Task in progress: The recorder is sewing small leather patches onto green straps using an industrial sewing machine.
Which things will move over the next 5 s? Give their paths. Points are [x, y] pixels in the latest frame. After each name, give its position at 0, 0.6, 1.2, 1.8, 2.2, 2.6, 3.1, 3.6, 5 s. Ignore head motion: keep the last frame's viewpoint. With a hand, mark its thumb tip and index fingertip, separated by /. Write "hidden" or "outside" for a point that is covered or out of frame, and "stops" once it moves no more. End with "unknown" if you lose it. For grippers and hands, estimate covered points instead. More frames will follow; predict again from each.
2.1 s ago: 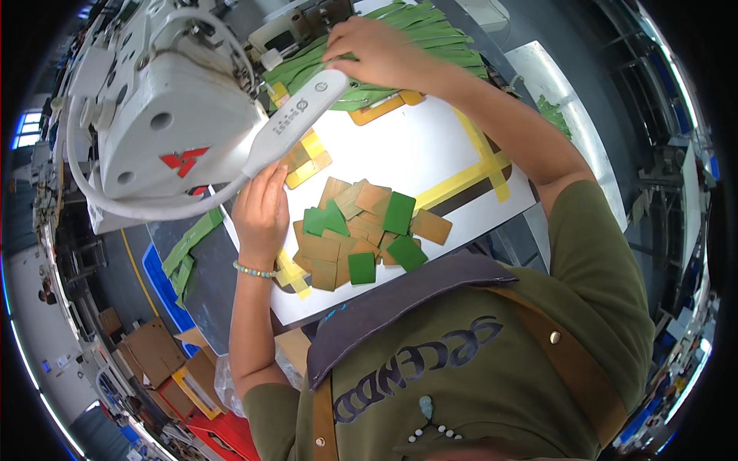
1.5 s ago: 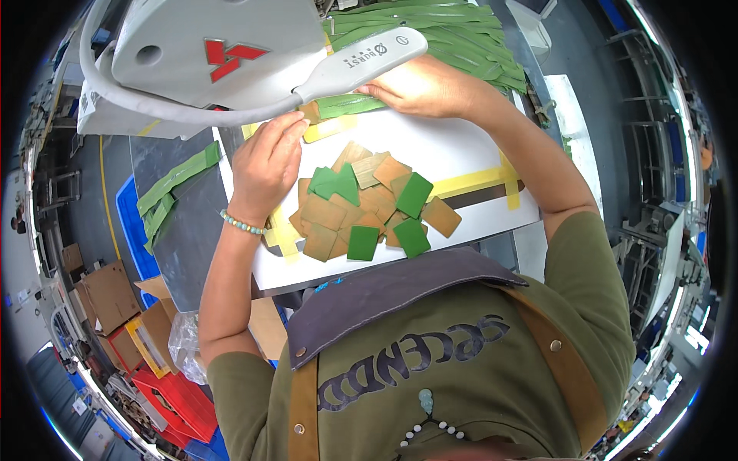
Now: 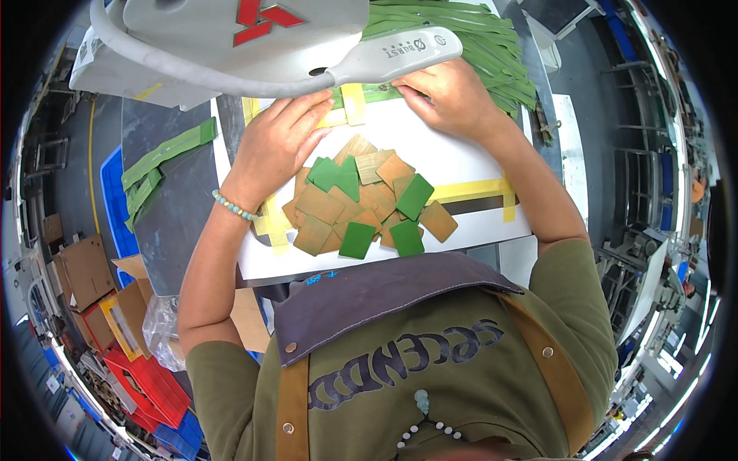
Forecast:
green and tan leather patch: hidden hidden [319, 104] [336, 102] [339, 105] [333, 105] [334, 102] [333, 106] [340, 103]
left hand: [323, 131]/[327, 106] [325, 134]/[334, 104] [303, 132]/[309, 107] [320, 142]/[327, 105] [325, 133]/[328, 108] [322, 133]/[325, 102] [326, 132]/[328, 108] [315, 136]/[324, 114] [310, 136]/[330, 113]
right hand: [403, 89]/[402, 86] [391, 100]/[384, 98] [363, 140]/[339, 110] [364, 136]/[345, 111] [371, 124]/[353, 107] [368, 124]/[343, 104] [365, 125]/[344, 108] [357, 125]/[346, 107] [365, 124]/[358, 110]

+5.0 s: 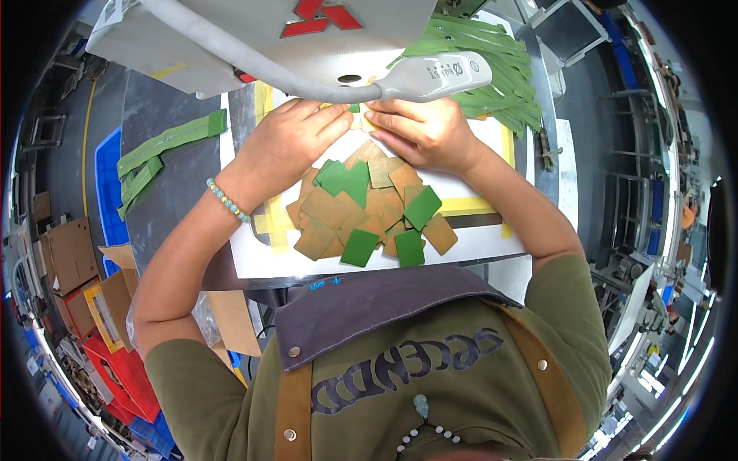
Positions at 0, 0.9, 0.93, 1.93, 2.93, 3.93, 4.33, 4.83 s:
green zipper strap: hidden hidden hidden [196, 126] [319, 218] [262, 212] [255, 215] [253, 214]
green and tan leather patch: [354, 108] [345, 101] [343, 100] hidden [308, 140] [323, 127] [318, 131] [314, 135]
left hand: [320, 138]/[343, 117] [318, 140]/[333, 123] [317, 141]/[331, 124] [286, 111]/[290, 96] [329, 159]/[331, 139] [286, 148]/[303, 136] [285, 154]/[299, 144] [279, 156]/[294, 143]
right hand: [377, 133]/[371, 118] [377, 131]/[370, 114] [378, 129]/[371, 114] [373, 127]/[368, 109] [356, 288]/[345, 270] [360, 141]/[371, 133] [353, 143]/[354, 114] [346, 152]/[334, 127]

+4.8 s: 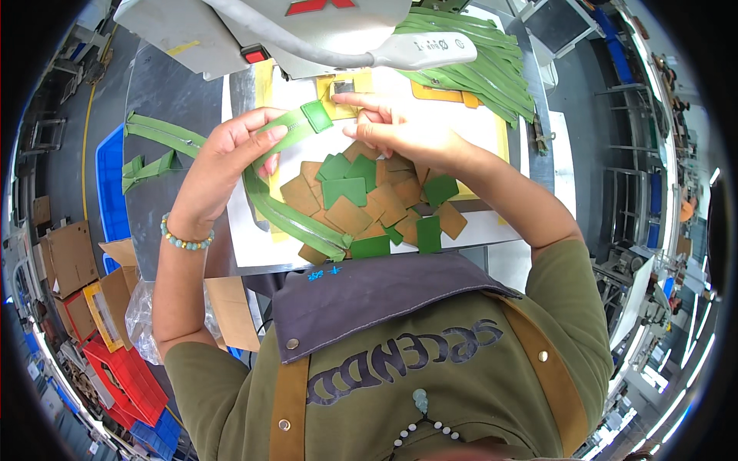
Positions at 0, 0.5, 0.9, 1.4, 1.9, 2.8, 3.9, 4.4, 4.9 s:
green zipper strap: [256, 191] [171, 182] [154, 172] stops
green and tan leather patch: [316, 115] [238, 98] [214, 121] [221, 120] stops
pile of green and tan leather patches: [369, 198] [369, 198] [369, 198] [364, 197] [373, 178] stops
green and tan leather patch: hidden hidden hidden hidden hidden [309, 137] [347, 94] [347, 92] hidden
left hand: [283, 130]/[297, 122] [202, 121]/[205, 109] [175, 149]/[158, 115] [355, 244]/[345, 150] [360, 221]/[354, 132] [288, 149]/[294, 129] [319, 115]/[332, 100] [326, 117]/[339, 105] [321, 120]/[337, 101]
right hand: [348, 129]/[335, 109] [374, 118]/[359, 95] [444, 228]/[432, 161] [377, 228]/[356, 161] [396, 195]/[385, 161] [373, 119]/[392, 110] [375, 109]/[367, 96] [369, 114]/[360, 99] [367, 124]/[363, 103]

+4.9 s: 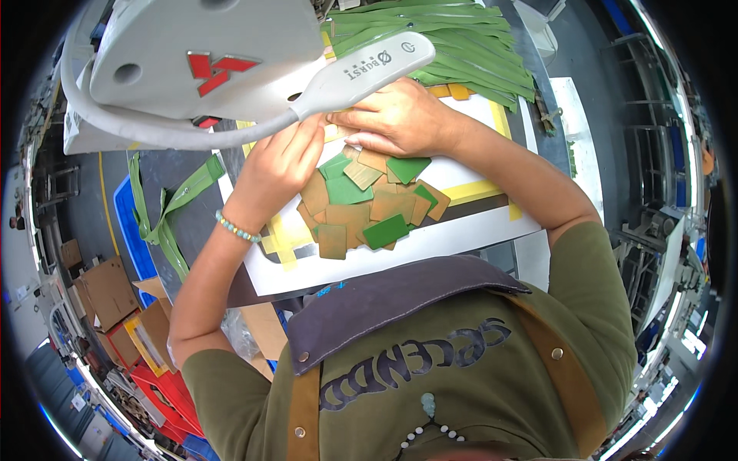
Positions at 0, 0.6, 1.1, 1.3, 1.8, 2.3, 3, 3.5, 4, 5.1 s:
green zipper strap: hidden hidden hidden hidden hidden hidden hidden [478, 5] [389, 89] [407, 82]
left hand: [306, 149]/[316, 127] [306, 139]/[325, 117] [292, 140]/[302, 121] [290, 138]/[303, 119] [279, 139]/[295, 118] [281, 136]/[294, 117] [283, 135]/[294, 117] [279, 134]/[294, 117] [281, 141]/[295, 128] [324, 142]/[323, 119]
right hand: [352, 144]/[345, 122] [344, 148]/[324, 120] [408, 52]/[400, 37] [420, 44]/[413, 33] [384, 41]/[374, 28] [413, 13]/[407, 7] [406, 63]/[398, 47] outside [387, 74]/[391, 79] [468, 39]/[473, 33]

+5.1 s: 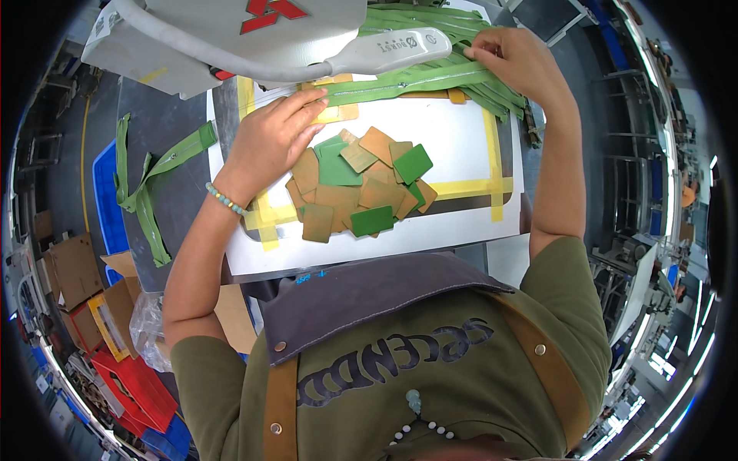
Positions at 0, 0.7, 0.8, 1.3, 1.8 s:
green zipper strap: [406, 82] [393, 87] [384, 89] [381, 90] [326, 95]
left hand: [318, 129]/[321, 107] [316, 130]/[317, 107] [316, 129]/[317, 106] [316, 131]/[317, 106] [297, 131]/[299, 109]
right hand: [468, 50]/[473, 46] [392, 76]/[384, 71] [392, 91]/[385, 83] [395, 96]/[387, 91] [347, 128]/[331, 104]

